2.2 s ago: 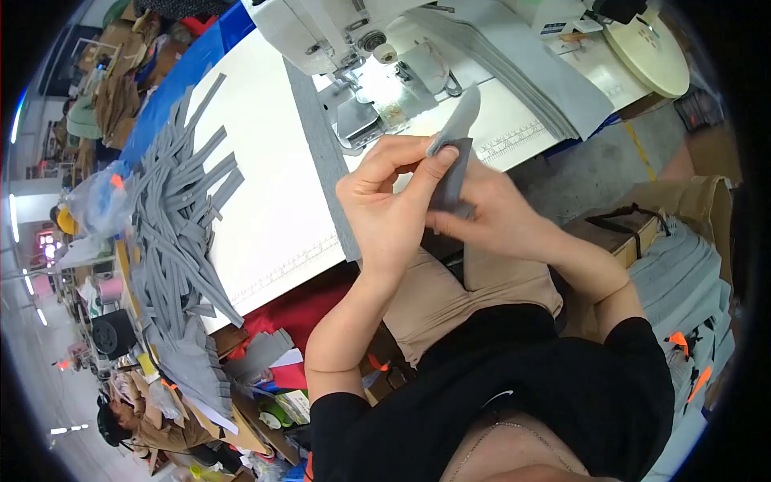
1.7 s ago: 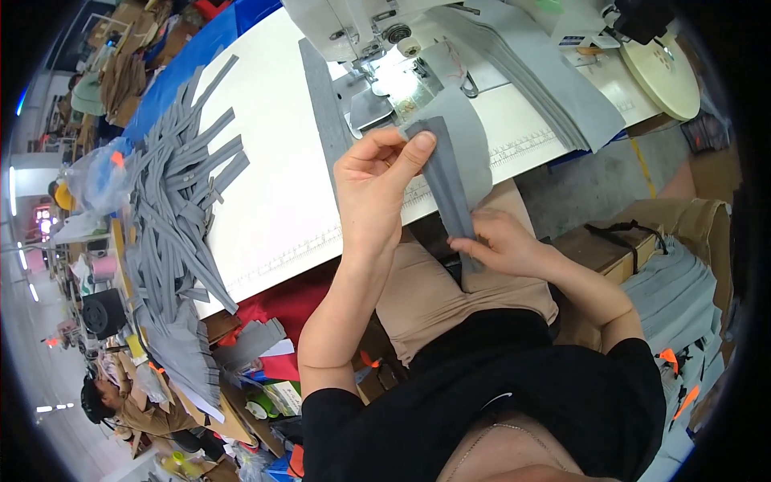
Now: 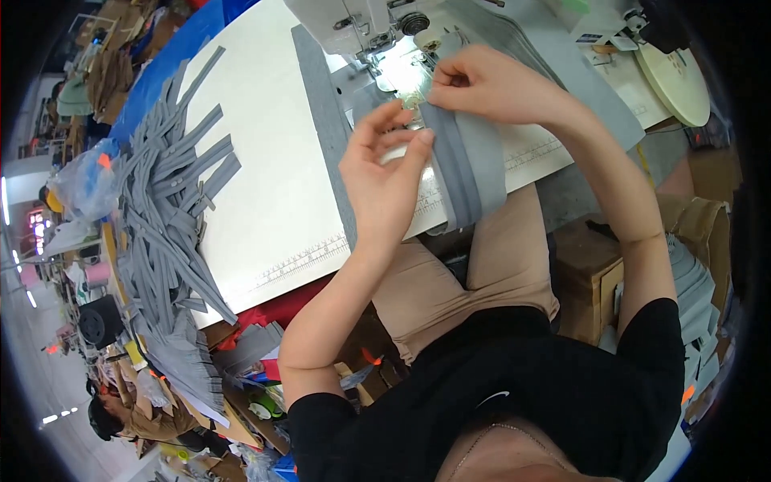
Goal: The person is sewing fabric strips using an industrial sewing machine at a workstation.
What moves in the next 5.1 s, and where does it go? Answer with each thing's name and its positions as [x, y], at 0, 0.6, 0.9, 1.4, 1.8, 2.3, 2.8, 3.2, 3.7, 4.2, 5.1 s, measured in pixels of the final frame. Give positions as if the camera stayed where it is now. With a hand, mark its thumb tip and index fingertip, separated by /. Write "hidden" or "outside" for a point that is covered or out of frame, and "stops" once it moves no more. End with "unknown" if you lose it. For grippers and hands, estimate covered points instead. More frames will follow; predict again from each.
grey zipper tape: [453, 166] [448, 166] [447, 161] [453, 159] [456, 158] [437, 146] stops
light grey fabric panel: [484, 159] [479, 162] [478, 158] [484, 157] [486, 156] [461, 130] stops
grey fabric strip: [325, 120] [325, 120] [325, 120] [325, 120] [325, 120] [331, 138] [326, 143] [316, 153] [326, 161] [343, 166] [356, 178]
left hand: [430, 130]/[410, 113] [429, 169]/[428, 141] [423, 165]/[425, 143] [425, 170]/[427, 149] [420, 167]/[415, 145] [346, 160]/[317, 130] [332, 170]/[305, 140] [320, 185]/[292, 153] [328, 188]/[268, 155] [343, 182]/[311, 142] [359, 203]/[326, 161]
right hand: [435, 101]/[457, 99] [409, 93]/[418, 81] [407, 84]/[419, 83] [391, 69]/[403, 59] [392, 74]/[400, 57] [425, 126]/[421, 91] [380, 210]/[371, 189] [369, 223]/[365, 199] [352, 230]/[360, 225] [391, 232]/[397, 230] [406, 238]/[415, 236]

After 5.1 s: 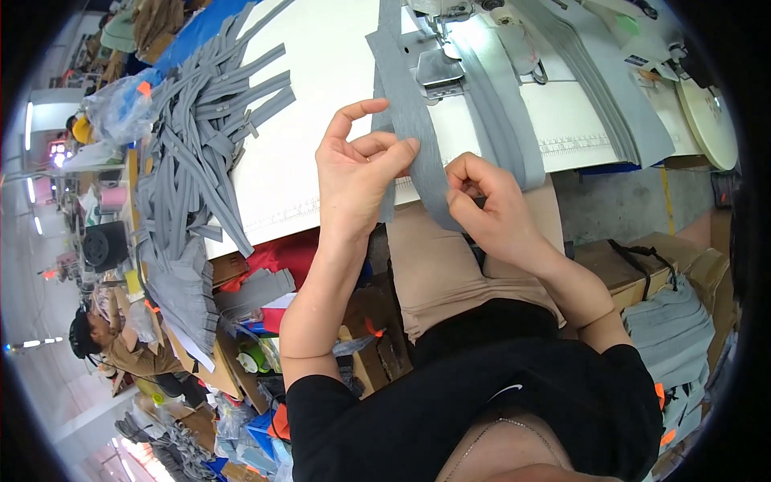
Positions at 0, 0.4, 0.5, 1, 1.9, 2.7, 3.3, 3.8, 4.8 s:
grey fabric strip: [412, 127] [432, 167] [444, 161] [485, 260] hidden hidden hidden hidden hidden
grey fabric strip: [381, 96] [381, 96] [381, 96] [381, 96] [391, 101] [444, 182] [495, 166] [486, 179] [463, 116]
left hand: [412, 147]/[386, 106] [425, 177]/[411, 106] [425, 177]/[409, 103] [364, 160]/[330, 122] [405, 140]/[400, 130] [376, 100]/[390, 102] [463, 144]/[467, 144] [462, 128]/[462, 125] [434, 101]/[436, 77]
right hand: [448, 194]/[456, 194] [482, 208]/[485, 213] [486, 212]/[488, 218] [560, 264]/[560, 260] [612, 162]/[611, 158] [521, 278]/[529, 270] [491, 162]/[494, 138] [473, 148]/[473, 145] [457, 98]/[473, 84]

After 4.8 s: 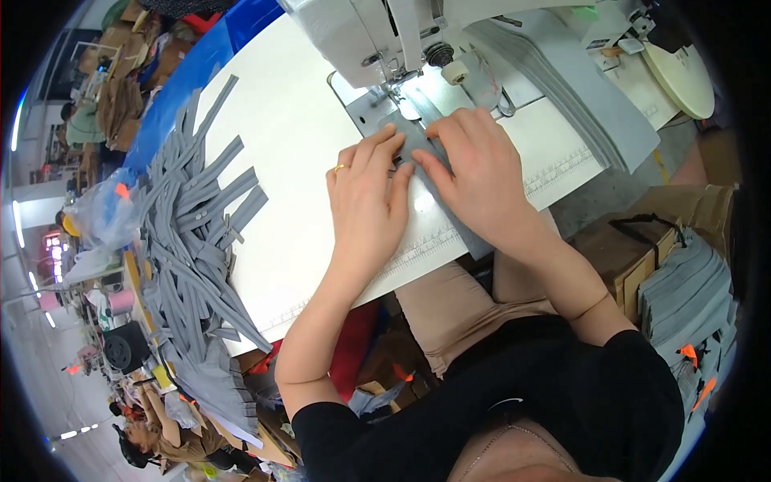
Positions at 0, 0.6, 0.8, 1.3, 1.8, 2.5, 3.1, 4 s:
grey zipper tape: [431, 125] [431, 125] [431, 125] [431, 125] [453, 155] [481, 198] [484, 198] [482, 166]
light grey fabric panel: [448, 99] [448, 99] [448, 99] [448, 99] [448, 99] [440, 93] [437, 96] [488, 148]
left hand: [403, 169]/[399, 141] [406, 153]/[404, 131] [410, 157]/[407, 137] [416, 161]/[408, 130] [415, 163]/[409, 130] [390, 115]/[387, 110] [389, 105]/[377, 102] [438, 181]/[431, 193]
right hand: [426, 159]/[439, 140] [428, 149]/[436, 136] [435, 144]/[447, 143] [435, 136]/[446, 141] [430, 145]/[442, 135] [428, 133]/[446, 131] [425, 132]/[448, 128] [473, 196]/[489, 187]

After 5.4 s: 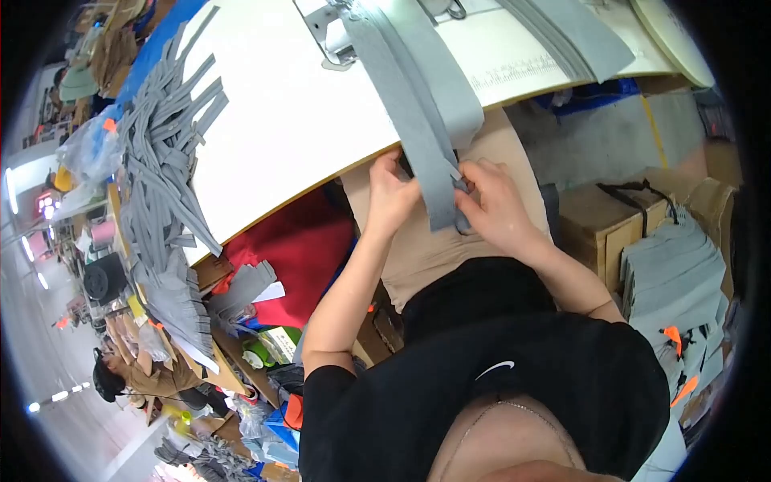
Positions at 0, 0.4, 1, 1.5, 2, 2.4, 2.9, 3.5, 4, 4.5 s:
grey zipper tape: [424, 108] [440, 146] [441, 146] [434, 140] [440, 147] [429, 128] [424, 119] [423, 114] [417, 100] [401, 71]
light grey fabric panel: [452, 90] [471, 135] [477, 147] [472, 138] [473, 138] [464, 118] [454, 109] [452, 101] [443, 83] [427, 53]
grey fabric strip: [404, 114] [420, 142] [427, 155] [394, 135] [394, 135] [394, 135] [379, 77] [383, 77] [383, 74] [375, 68]
left hand: [433, 170]/[424, 153] [455, 190]/[455, 191] [465, 210]/[461, 208] [410, 149]/[430, 155] [436, 149]/[438, 161] [426, 161]/[422, 163] [346, 53]/[349, 44] [358, 50]/[360, 38] stops
right hand: [453, 191]/[462, 183] [472, 227]/[489, 229] [482, 256]/[483, 233] [486, 258]/[480, 248] [484, 262]/[480, 254] [482, 261]/[477, 253] [477, 260]/[474, 254] [475, 250]/[473, 244] [462, 211]/[457, 205] [440, 158]/[434, 144]

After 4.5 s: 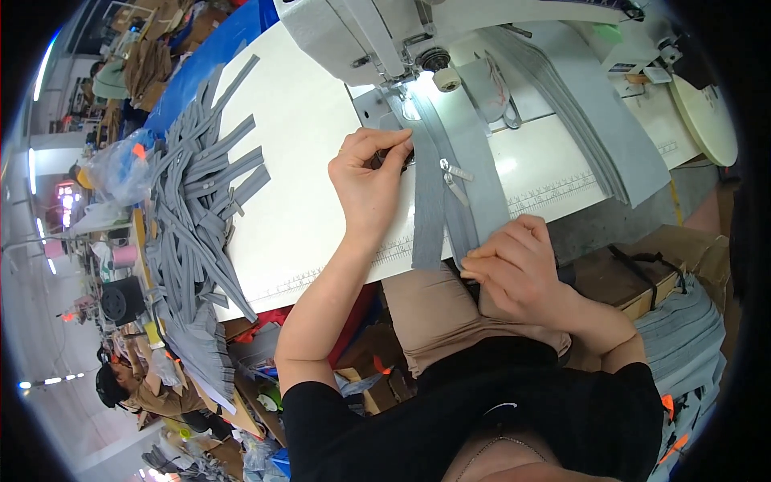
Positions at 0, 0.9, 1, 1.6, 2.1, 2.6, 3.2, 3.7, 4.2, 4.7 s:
grey zipper tape: [449, 181] [448, 164] [448, 164] [442, 147] [441, 138] [448, 150] [450, 143] [460, 154] [440, 136] [437, 133]
light grey fabric panel: [478, 169] [479, 159] [479, 158] [471, 137] [469, 129] [479, 168] [483, 160] [489, 162] [465, 114] [462, 114]
grey fabric strip: [428, 187] [427, 166] [429, 166] [427, 156] [427, 147] [432, 152] [429, 147] [440, 154] [409, 143] [419, 151]
left hand: [407, 145]/[408, 135] [409, 147]/[414, 134] [409, 146]/[415, 134] [404, 142]/[413, 124] [410, 147]/[419, 127] [418, 160]/[433, 137] [418, 158]/[434, 122] [412, 162]/[442, 132] [398, 139]/[411, 122] [399, 140]/[407, 127]
right hand: [475, 273]/[473, 264] [473, 239]/[472, 228] [473, 239]/[472, 228] [461, 207]/[466, 201] [456, 195]/[460, 191] [458, 114]/[455, 98] [462, 106]/[459, 93] [437, 92]/[438, 79] [466, 189]/[462, 164] [468, 197]/[469, 177]

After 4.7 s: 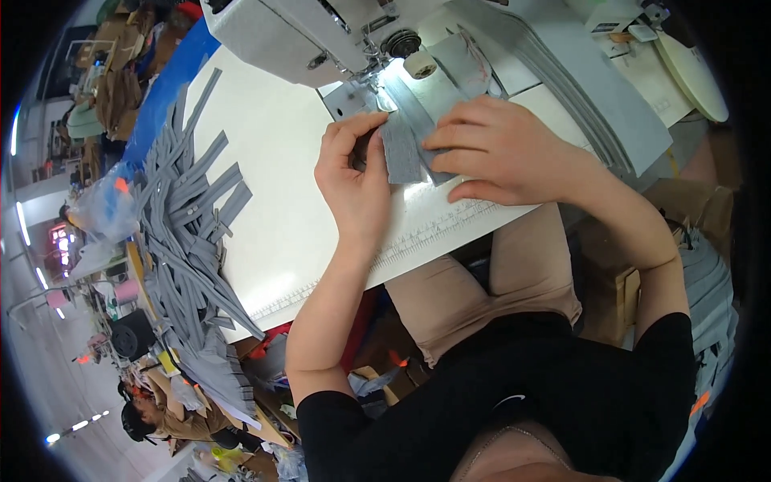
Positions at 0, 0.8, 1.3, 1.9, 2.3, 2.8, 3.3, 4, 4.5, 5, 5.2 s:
grey zipper tape: [417, 120] [417, 120] [408, 112] [395, 95] [398, 83] hidden hidden [246, 47] stops
light grey fabric panel: [441, 96] [434, 92] [431, 91] [418, 85] [418, 82] hidden hidden [246, 1] stops
grey fabric strip: [400, 145] [412, 140] [408, 135] [402, 118] [394, 96] hidden hidden [285, 28] stops
light grey fabric panel: [608, 84] [608, 84] [608, 84] [608, 84] [608, 84] [608, 84] [596, 67] [513, 204] [499, 178] [490, 196] [433, 270]
grey zipper tape: hidden hidden hidden hidden hidden hidden hidden hidden [183, 267] [206, 284] [225, 292]
left hand: [377, 134]/[383, 119] [387, 134]/[387, 124] [384, 135]/[388, 122] [388, 135]/[390, 117] [392, 132]/[389, 120] [394, 130]/[392, 123] [405, 132]/[403, 117] [520, 171]/[512, 151] [195, 254]/[194, 254] [178, 266]/[180, 267] [241, 252]/[242, 253]
right hand: [459, 184]/[458, 164] [450, 146]/[443, 135] [451, 152]/[438, 132] [447, 147]/[431, 123] [446, 148]/[426, 123] [550, 81]/[536, 51] [603, 59]/[612, 57] [539, 147]/[518, 122] [497, 128]/[503, 127] [491, 152]/[497, 148] [433, 238]/[438, 226]

